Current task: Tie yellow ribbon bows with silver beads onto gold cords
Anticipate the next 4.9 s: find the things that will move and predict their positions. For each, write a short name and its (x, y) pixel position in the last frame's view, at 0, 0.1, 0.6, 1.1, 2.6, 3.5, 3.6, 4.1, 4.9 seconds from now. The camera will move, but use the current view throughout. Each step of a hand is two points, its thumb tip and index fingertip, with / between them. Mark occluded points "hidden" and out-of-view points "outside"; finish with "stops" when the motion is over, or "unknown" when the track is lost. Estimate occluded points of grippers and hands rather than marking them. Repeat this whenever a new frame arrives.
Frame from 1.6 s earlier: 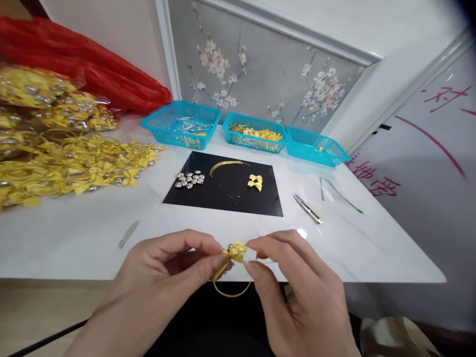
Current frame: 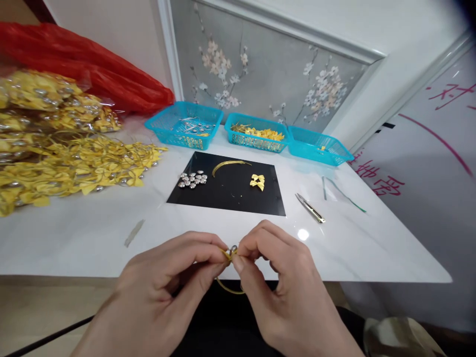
yellow ribbon bow with silver bead and gold cord loop: (231, 258) (231, 257) (232, 255) (232, 254) (225, 247) (212, 234) (223, 264) (230, 255) (230, 256)
sewing needle with yellow thread: hidden hidden hidden hidden hidden hidden (240, 282) (241, 261) hidden
right hand: (245, 260)/(244, 275) (246, 260)/(245, 275) (247, 258)/(245, 274) (247, 256)/(246, 270) (272, 213)/(248, 211) unknown

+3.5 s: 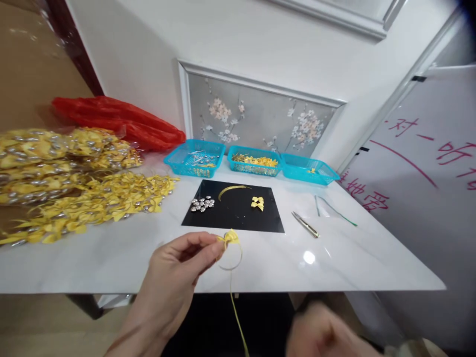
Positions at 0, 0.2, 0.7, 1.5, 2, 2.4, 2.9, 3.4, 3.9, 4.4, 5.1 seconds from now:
yellow ribbon bow with silver bead and gold cord loop: (230, 243) (240, 261) (244, 260) (243, 262) (244, 266) (244, 266) (244, 267) (243, 268) (243, 268) (242, 267) (238, 263)
left hand: (224, 242)/(219, 243) (236, 254)/(225, 255) (233, 265)/(224, 254) (231, 268)/(226, 254) (234, 272)/(227, 259) (235, 273)/(229, 260) (241, 272)/(231, 261) (242, 271)/(232, 262) (244, 271)/(233, 265) (244, 267)/(236, 264) (240, 259)/(237, 266)

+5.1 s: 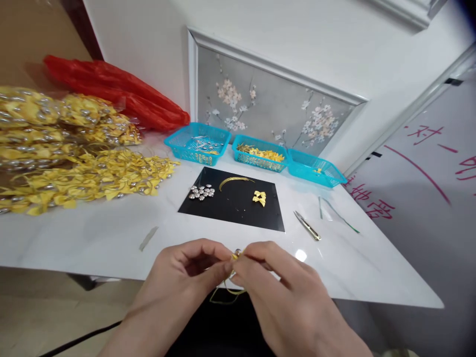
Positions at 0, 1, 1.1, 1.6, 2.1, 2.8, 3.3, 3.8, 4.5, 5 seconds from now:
yellow ribbon bow with silver bead and gold cord loop: (235, 262) (220, 244) (220, 243) (223, 247) (238, 275) (268, 332) (256, 309) (257, 281) stops
sewing needle with yellow thread: hidden (217, 274) (216, 274) (233, 272) (247, 224) (257, 191) (268, 192) (267, 284) (268, 281) hidden
left hand: (238, 257)/(233, 264) (206, 255)/(213, 263) (207, 255)/(214, 265) (223, 249)/(207, 256) (234, 271)/(224, 273) (270, 329)/(247, 324) (252, 303)/(233, 302) (246, 279)/(229, 281) (252, 277)/(235, 282) (253, 280)/(237, 284)
right hand: (252, 269)/(232, 277) (219, 269)/(224, 290) (210, 281)/(219, 299) (248, 271)/(232, 272) (222, 258)/(192, 288) (249, 109)/(247, 113) (278, 163)/(273, 159) (291, 281)/(271, 286) (284, 278)/(267, 282) (278, 277)/(268, 288)

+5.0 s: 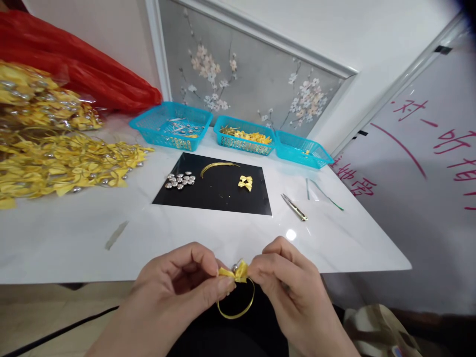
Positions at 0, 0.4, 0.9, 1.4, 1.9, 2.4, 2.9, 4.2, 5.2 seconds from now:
yellow ribbon bow with silver bead and gold cord loop: (236, 276) (237, 276) (237, 276) (238, 276) (239, 286) (237, 279) (238, 279) (234, 286) (236, 286)
sewing needle with yellow thread: hidden hidden hidden (244, 279) (245, 291) (241, 283) (239, 288) hidden hidden
left hand: (230, 275)/(213, 281) (232, 275)/(214, 284) (231, 277)/(211, 286) (232, 275)/(215, 284) (238, 286)/(218, 293) (233, 279)/(227, 279) (231, 279)/(228, 292) (232, 283)/(222, 283) (237, 282)/(227, 282)
right hand: (258, 269)/(247, 281) (265, 269)/(254, 282) (260, 271)/(248, 284) (256, 268)/(248, 286) (247, 280)/(250, 301) (253, 272)/(244, 288) (247, 274)/(249, 297) (249, 271)/(244, 291) (249, 271)/(242, 289)

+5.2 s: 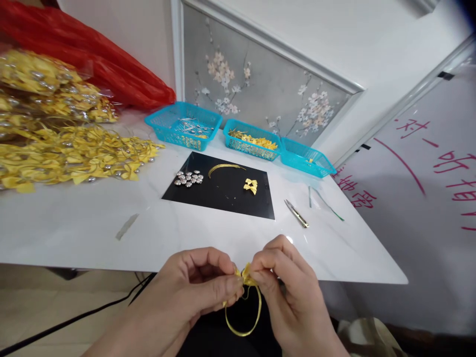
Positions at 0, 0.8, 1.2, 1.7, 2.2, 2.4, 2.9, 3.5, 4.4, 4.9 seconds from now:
yellow ribbon bow with silver bead and gold cord loop: (245, 280) (244, 276) (243, 274) (235, 271) (233, 268) (234, 267) (233, 265) (228, 258) stops
sewing needle with yellow thread: hidden hidden (247, 283) (238, 281) (239, 275) (239, 276) (239, 270) (246, 299) (235, 265) (251, 262)
left hand: (246, 276)/(236, 276) (245, 274)/(232, 274) (239, 274)/(231, 278) (235, 272)/(220, 280) (231, 272)/(214, 279) (232, 266)/(218, 271) (228, 265)/(214, 261) (225, 257)/(211, 257) (227, 258)/(215, 254) (226, 258)/(216, 253)
right hand: (258, 267)/(251, 283) (258, 275)/(251, 290) (264, 276)/(252, 296) (256, 275)/(245, 291) (259, 272)/(248, 284) (259, 271)/(248, 283) (257, 270)/(245, 278) (264, 274)/(253, 265) (249, 266)/(235, 268) (267, 268)/(253, 277)

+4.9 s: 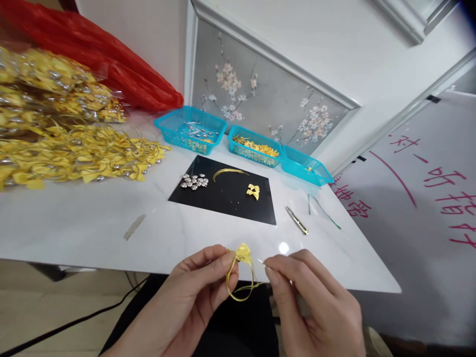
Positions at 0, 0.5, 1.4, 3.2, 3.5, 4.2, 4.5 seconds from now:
yellow ribbon bow with silver bead and gold cord loop: (242, 260) (242, 260) (238, 257) (255, 262) (245, 259) (251, 254) (251, 256)
sewing needle with yellow thread: (262, 263) (251, 266) (274, 248) (246, 168) hidden hidden hidden
left hand: (236, 259)/(226, 254) (238, 261)/(226, 255) (239, 258)/(224, 253) (254, 256)/(246, 263) (241, 256)/(237, 256) (238, 258)/(249, 253) (237, 255)/(248, 256)
right hand: (277, 269)/(265, 277) (266, 266)/(252, 267) (282, 257)/(275, 249) (281, 42)/(254, 35) (272, 215)/(260, 213) (260, 253)/(253, 252) (258, 252)/(252, 254)

